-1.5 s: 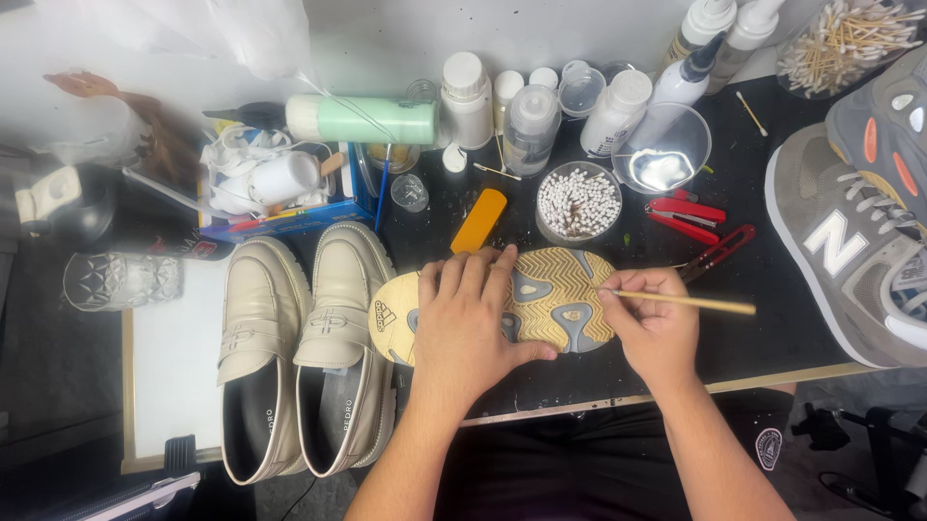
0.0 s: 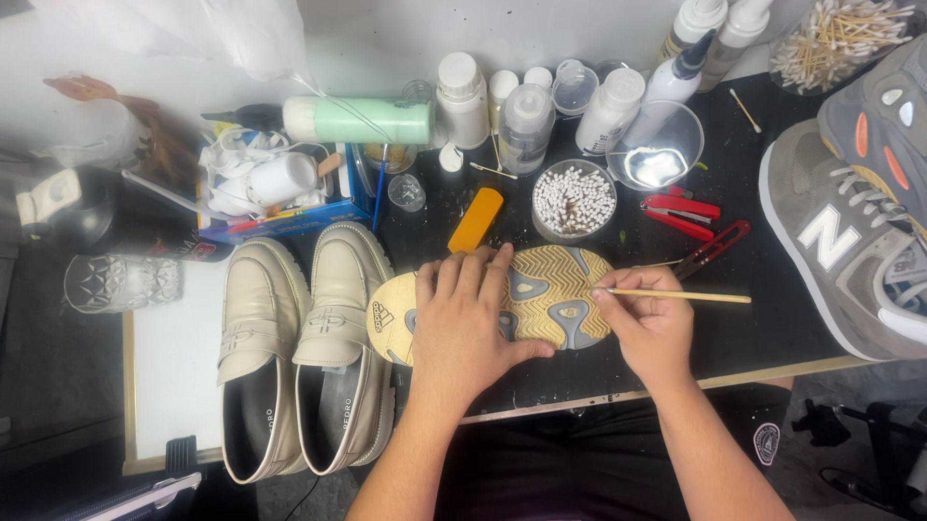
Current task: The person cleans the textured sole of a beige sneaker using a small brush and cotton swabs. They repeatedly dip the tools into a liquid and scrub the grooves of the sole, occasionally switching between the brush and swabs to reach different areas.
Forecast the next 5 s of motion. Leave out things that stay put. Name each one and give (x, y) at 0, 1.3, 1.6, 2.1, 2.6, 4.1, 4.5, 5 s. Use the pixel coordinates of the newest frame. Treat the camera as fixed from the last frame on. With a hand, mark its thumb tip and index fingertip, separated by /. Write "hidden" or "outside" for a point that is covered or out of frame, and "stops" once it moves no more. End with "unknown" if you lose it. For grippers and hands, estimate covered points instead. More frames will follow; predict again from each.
thin wooden-handled brush: (675, 295) (672, 300) (681, 309) (673, 322) (671, 332) (663, 330) (653, 347) (667, 334)
left hand: (551, 362)/(501, 244) (502, 279)/(494, 278) (466, 241)/(455, 250) (503, 266)/(473, 258) (502, 265)/(472, 264) stops
right hand: (602, 297)/(621, 288) (611, 307)/(626, 293) (609, 299)/(624, 292) (601, 300)/(619, 300) (600, 302)/(612, 300) (594, 299)/(609, 301) (594, 300)/(610, 305) (592, 307)/(608, 308)

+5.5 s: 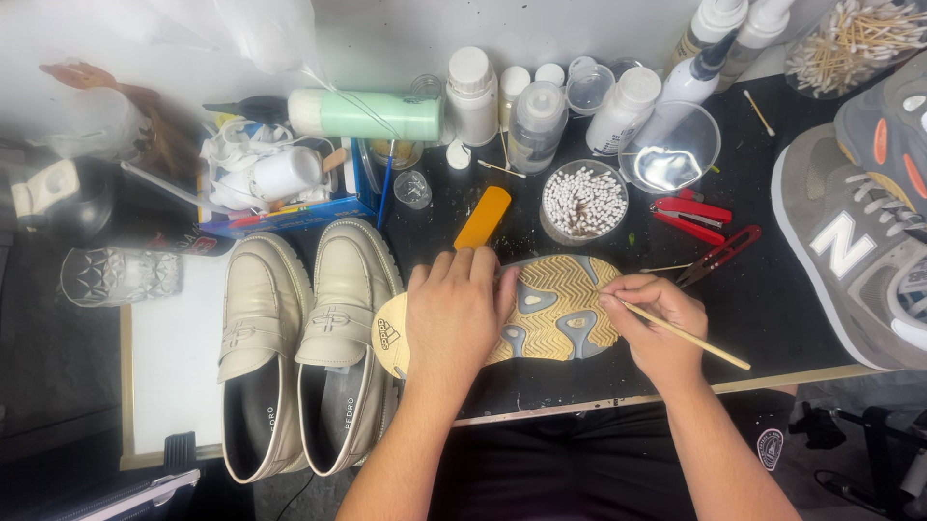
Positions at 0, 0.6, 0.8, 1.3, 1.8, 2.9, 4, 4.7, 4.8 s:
thin wooden-handled brush: (678, 330) (670, 341) (671, 336) (670, 339) (668, 338) (733, 231) (673, 141) stops
right hand: (605, 300)/(618, 300) (595, 306)/(609, 309) (599, 305)/(613, 307) (596, 307)/(609, 309) (596, 307)/(609, 309) (679, 256)/(696, 239) (590, 214)/(598, 208) (608, 92)/(607, 97) (609, 92)/(608, 97)

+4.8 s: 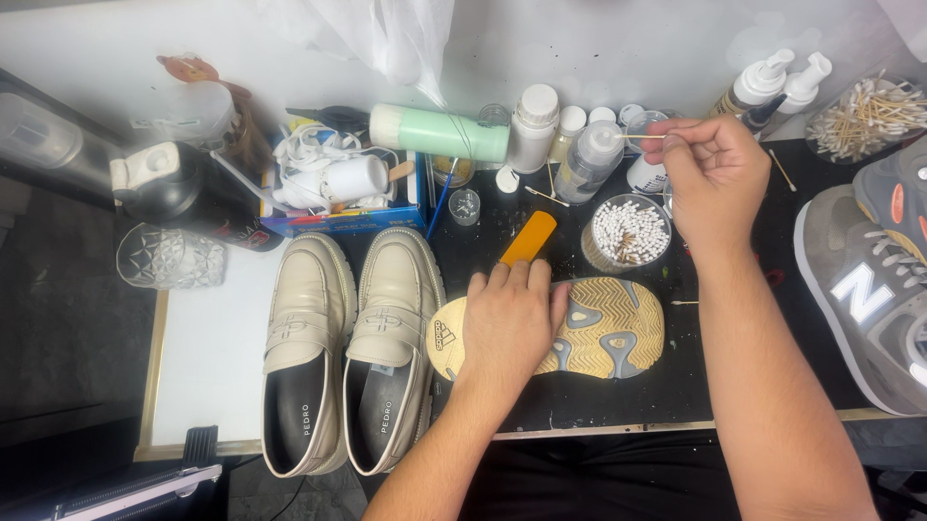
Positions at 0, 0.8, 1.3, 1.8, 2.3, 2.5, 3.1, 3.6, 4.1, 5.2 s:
wooden cotton swab: (637, 136) (664, 302) (658, 308) (649, 310) (645, 312) (646, 309) (664, 164) (640, 135) (667, 289) (650, 312)
left hand: (564, 285)/(537, 282) (567, 284)/(541, 283) (569, 284)/(542, 285) (573, 295)/(571, 285) (572, 294)/(567, 285) (571, 294)/(566, 285) (574, 295)/(567, 287) (574, 291)/(566, 283) stops
right hand: (673, 134)/(673, 139) (677, 305)/(685, 294) (667, 307)/(677, 293) (645, 312)/(650, 302) (641, 315)/(646, 305) (642, 313)/(645, 300) (665, 165)/(675, 160) (634, 131)/(647, 134) (670, 289)/(671, 282) (651, 311)/(652, 301)

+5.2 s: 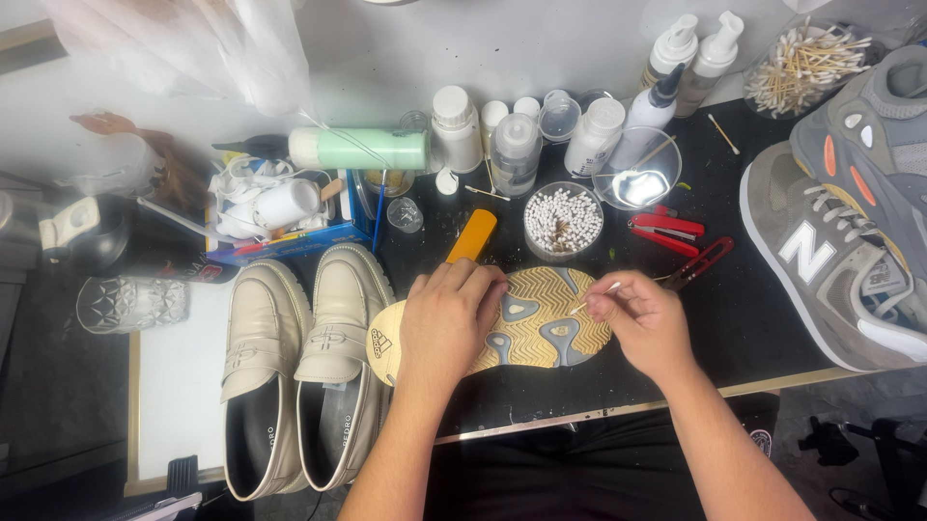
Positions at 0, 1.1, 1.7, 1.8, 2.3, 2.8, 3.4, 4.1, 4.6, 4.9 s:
wooden cotton swab: (595, 298) (597, 297) (595, 297) (601, 289) (602, 294) (598, 300) (602, 326) (590, 322) (586, 323) (595, 322)
right hand: (596, 298)/(596, 287) (596, 295)/(596, 286) (594, 295)/(594, 286) (598, 294)/(598, 285) (601, 296)/(601, 287) (594, 304)/(595, 294) (592, 332)/(591, 319) (585, 329)/(584, 317) stops

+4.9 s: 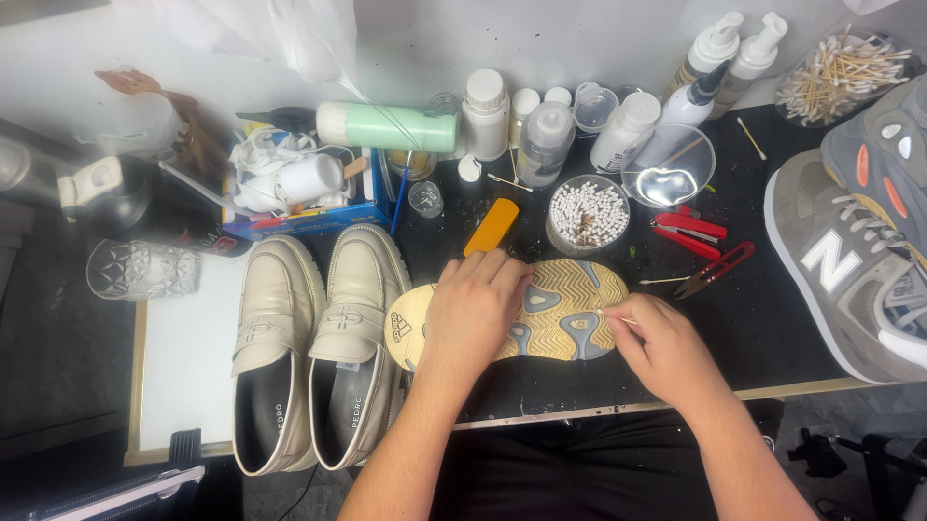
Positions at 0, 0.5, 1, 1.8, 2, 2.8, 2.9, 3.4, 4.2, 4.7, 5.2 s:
wooden cotton swab: (618, 317) (616, 185) (581, 124) (621, 289) (617, 291) (611, 297) (612, 296) (607, 302) (603, 301) (607, 305) (680, 263)
right hand: (608, 323)/(607, 310) (606, 204)/(612, 191) (575, 131)/(574, 122) (613, 299)/(611, 291) (611, 299)/(606, 290) (604, 305)/(602, 298) (605, 306)/(603, 299) (606, 308)/(602, 302) (604, 308)/(600, 301) (606, 305)/(602, 299) (671, 265)/(676, 258)

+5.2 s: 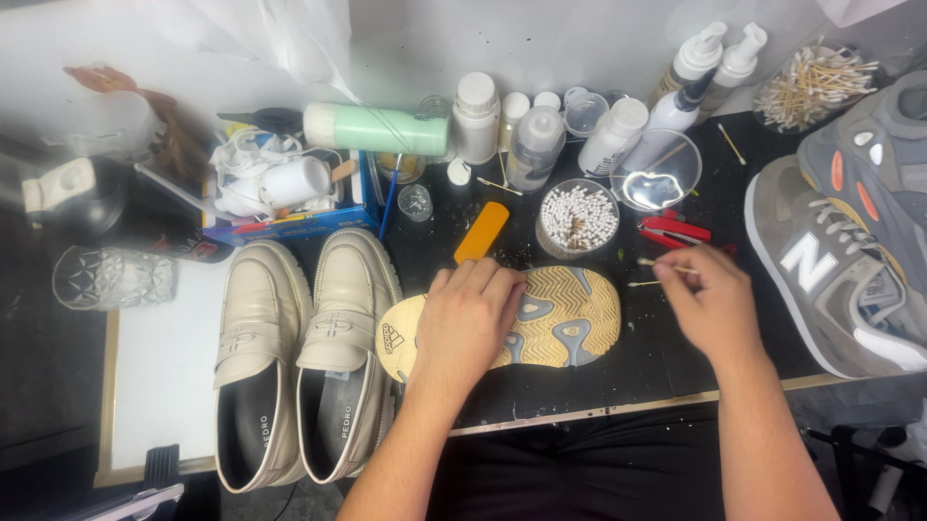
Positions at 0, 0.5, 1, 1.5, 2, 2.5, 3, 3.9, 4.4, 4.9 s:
wooden cotton swab: (668, 266) (728, 178) stops
wooden cotton swab: hidden hidden hidden (629, 208) (568, 131) (570, 132) (594, 250) (595, 295) (595, 300) (593, 303)
left hand: (519, 289)/(514, 282) (521, 292)/(515, 283) (517, 290)/(511, 281) (518, 291)/(511, 283) (517, 290)/(508, 283) (518, 290)/(508, 283) (533, 303)/(517, 256) (534, 306)/(520, 266) stops
right hand: (658, 268)/(662, 261) (622, 230)/(628, 223) (592, 228)/(596, 220) (625, 223)/(628, 214) (594, 131)/(602, 132) (584, 136)/(594, 140) (622, 255)/(606, 242) (599, 303)/(594, 291) (593, 306)/(593, 296) (592, 310)/(590, 301)

